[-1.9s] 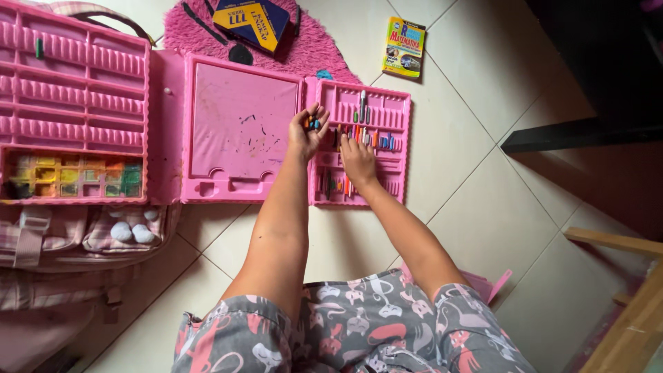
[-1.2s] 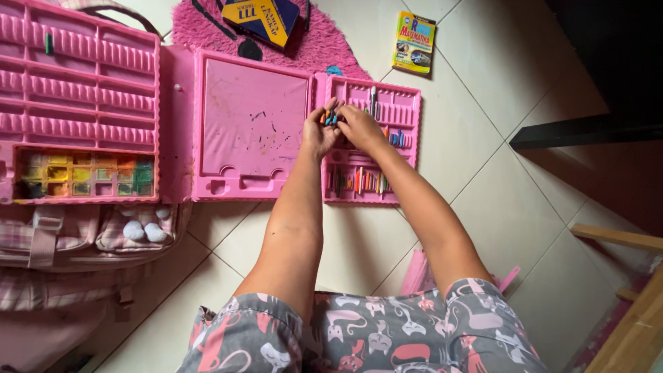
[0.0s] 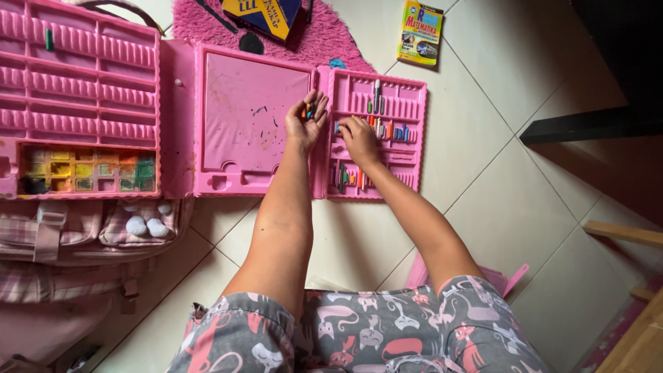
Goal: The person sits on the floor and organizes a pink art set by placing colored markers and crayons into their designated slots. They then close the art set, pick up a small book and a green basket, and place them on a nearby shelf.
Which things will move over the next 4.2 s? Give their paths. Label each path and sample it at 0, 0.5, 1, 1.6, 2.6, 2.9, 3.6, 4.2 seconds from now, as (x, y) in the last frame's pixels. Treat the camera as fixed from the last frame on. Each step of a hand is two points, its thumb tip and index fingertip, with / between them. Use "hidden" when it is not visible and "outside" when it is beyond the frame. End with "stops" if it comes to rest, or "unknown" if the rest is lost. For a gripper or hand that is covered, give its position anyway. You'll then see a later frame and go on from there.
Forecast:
handful of short crayons: (308, 111) (311, 111) (305, 113) (315, 112) (317, 112) (321, 111) (330, 117) (327, 115)
left hand: (300, 102)/(314, 91) (302, 100)/(315, 90) (297, 103)/(310, 92) (309, 101)/(323, 91) (313, 99)/(327, 90) (317, 96)/(333, 89) (323, 101)/(337, 92) (316, 99)/(334, 93)
right hand: (340, 127)/(342, 124) (335, 131)/(341, 127) (335, 127)/(338, 117) (338, 112)/(342, 104) (364, 100)/(357, 96) (326, 118)/(327, 97) (362, 94)/(364, 93) (341, 99)/(343, 95)

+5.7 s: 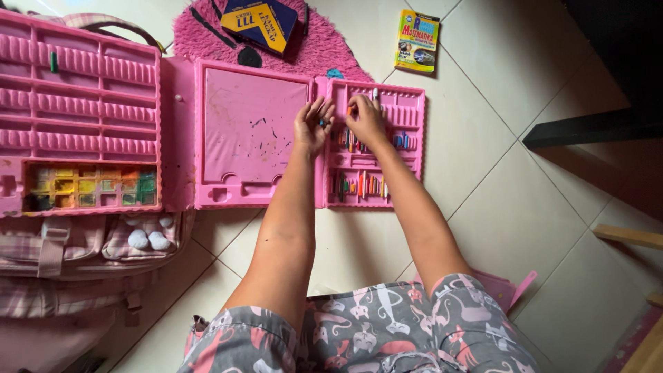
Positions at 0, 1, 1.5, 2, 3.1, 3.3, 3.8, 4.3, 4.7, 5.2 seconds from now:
handful of short crayons: (323, 122) (340, 122) hidden hidden hidden hidden hidden hidden hidden hidden
left hand: (308, 104)/(322, 96) (328, 104)/(345, 99) (338, 103)/(354, 102) (328, 102)/(343, 100) (257, 53)/(207, 26) (264, 64)/(212, 28) (258, 60)/(210, 16) (257, 71)/(213, 30) (258, 73)/(218, 35) (258, 73)/(222, 39)
right hand: (348, 115)/(351, 104) (383, 111)/(386, 111) (370, 112)/(370, 110) (387, 114)/(392, 111) (314, 83)/(320, 67) (314, 84)/(321, 68) (317, 25)/(322, 31) outside outside outside

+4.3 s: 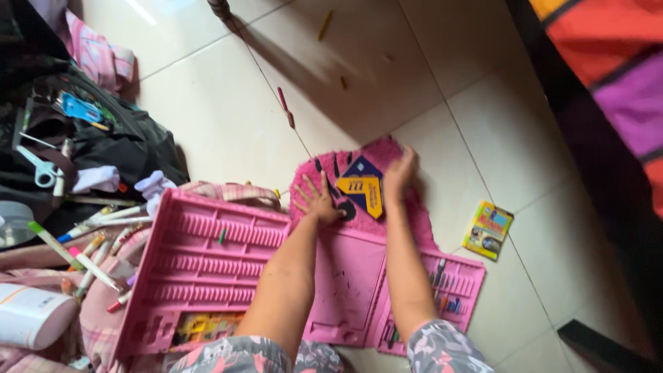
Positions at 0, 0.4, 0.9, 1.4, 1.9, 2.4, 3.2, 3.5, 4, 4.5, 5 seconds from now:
long yellow colored pencil: (325, 25) (325, 25) (315, 24) (315, 69) (315, 112) (293, 117) (349, 186) (359, 227) (353, 249) stops
short brown crayon: (291, 120) (291, 120) (291, 120) (291, 120) (291, 120) (290, 124) (342, 188) hidden hidden hidden hidden
short yellow crayon: (278, 193) (278, 193) (278, 193) (278, 193) (278, 193) (278, 193) (278, 193) (278, 193) (278, 193) (273, 166) (252, 145)
left hand: (346, 214)/(320, 170) (347, 217)/(322, 175) (347, 218)/(324, 178) (346, 218)/(324, 177) (348, 217)/(325, 180) (349, 214)/(326, 181) (344, 201)/(323, 167) (347, 212)/(323, 169) (344, 204)/(320, 169) (353, 212)/(333, 183) (348, 197)/(324, 179)
right hand: (395, 159)/(403, 146) (340, 79)/(340, 72) (318, 34)/(323, 20) (387, 61)/(390, 52) (312, 95)/(313, 99) (290, 120)/(295, 120) (354, 175)/(349, 175) (355, 227)/(354, 224) (330, 197)/(330, 190) (275, 171)/(275, 168) (245, 185)/(248, 178)

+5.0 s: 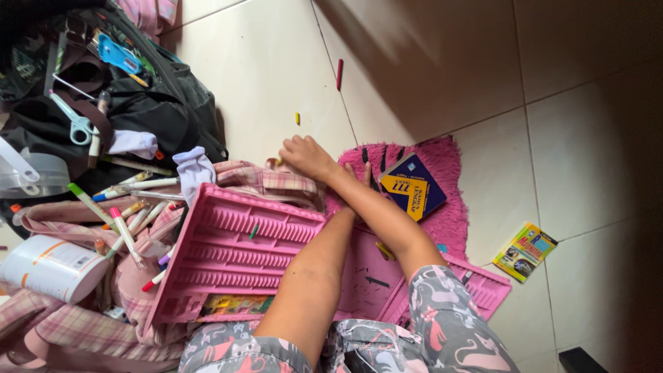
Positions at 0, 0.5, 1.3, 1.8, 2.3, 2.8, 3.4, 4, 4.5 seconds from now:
long yellow colored pencil: (384, 251) (384, 251) (384, 251) (384, 251) (384, 251) (384, 251) (388, 249) (400, 256) (370, 266)
dark red crayon: (340, 74) (340, 74) (340, 74) (338, 74) (423, 161) hidden hidden hidden hidden
short yellow crayon: (297, 119) hidden hidden hidden (405, 169) hidden hidden hidden hidden
left hand: (385, 187)/(362, 162) (385, 188)/(368, 165) (389, 206)/(372, 173) (389, 206)/(366, 170) (382, 207)/(366, 157) (370, 187)/(369, 162) (355, 224)/(360, 210) (367, 226)/(372, 219) (370, 236)/(388, 238)
right hand: (284, 162)/(288, 155) (290, 139)/(288, 126) (329, 106)/(325, 100) (330, 84)/(346, 80) (423, 162)/(413, 155) (375, 238)/(397, 236) (383, 232)/(394, 238) (397, 236)/(404, 237) (364, 262)/(374, 258)

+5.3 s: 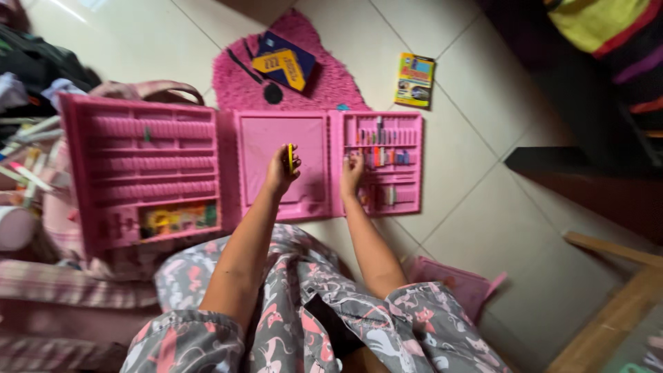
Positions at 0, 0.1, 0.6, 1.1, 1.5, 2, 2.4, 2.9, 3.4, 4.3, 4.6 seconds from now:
long yellow colored pencil: (290, 157) (302, 160) (335, 204) (342, 221) (352, 219) (355, 220) (372, 205) (401, 197) stops
handful of yellow and brown crayons: (295, 163) (306, 165) (336, 206) (342, 222) (346, 220) (345, 225) (337, 223) (336, 226) (348, 223) (385, 197) (377, 198)
left hand: (284, 146)/(295, 146) (297, 147)/(307, 148) (327, 191)/(334, 194) (334, 210)/(341, 213) (343, 207)/(352, 208) (343, 212)/(351, 208) (335, 211)/(342, 207) (333, 213)/(339, 211) (344, 208)/(350, 204) (384, 184)/(393, 180) (371, 180)/(378, 178)
right hand: (347, 152)/(350, 152) (373, 154)/(376, 154) (391, 193)/(397, 185) (393, 203)/(396, 191) (389, 200)/(389, 190) (354, 214)/(354, 216) (365, 206)/(367, 199) (395, 200)/(400, 184) (395, 208)/(396, 188) (395, 194)/(396, 192) (399, 192)/(399, 196)

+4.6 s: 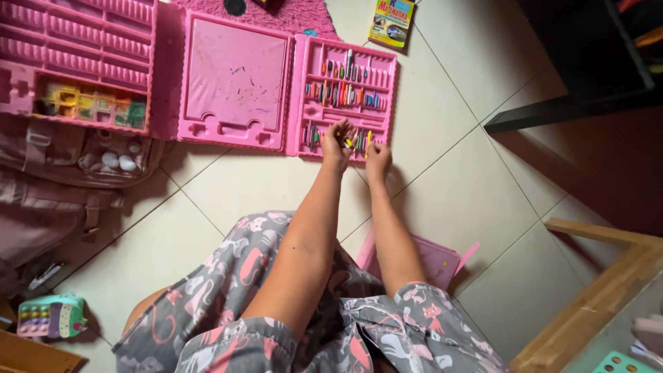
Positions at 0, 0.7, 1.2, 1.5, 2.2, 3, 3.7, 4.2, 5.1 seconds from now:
handful of yellow and brown crayons: (344, 139) (337, 139) (345, 140) (342, 142) (350, 140) (344, 141) (349, 139) (360, 132) hidden
left hand: (339, 117)/(348, 116) (328, 127)/(338, 118) (337, 126)/(350, 119) (336, 128)/(347, 121) (342, 126)/(352, 119) (338, 129)/(349, 122) (345, 126)/(357, 119) (349, 123)/(360, 116) (340, 123)/(348, 116)
right hand: (371, 138)/(373, 144) (358, 151)/(366, 139) (355, 146)/(357, 148) (375, 140)/(376, 145) (373, 133)/(374, 131) (380, 141)/(383, 145) (361, 137)/(364, 130) (365, 136)/(368, 135) (382, 104)/(383, 98)

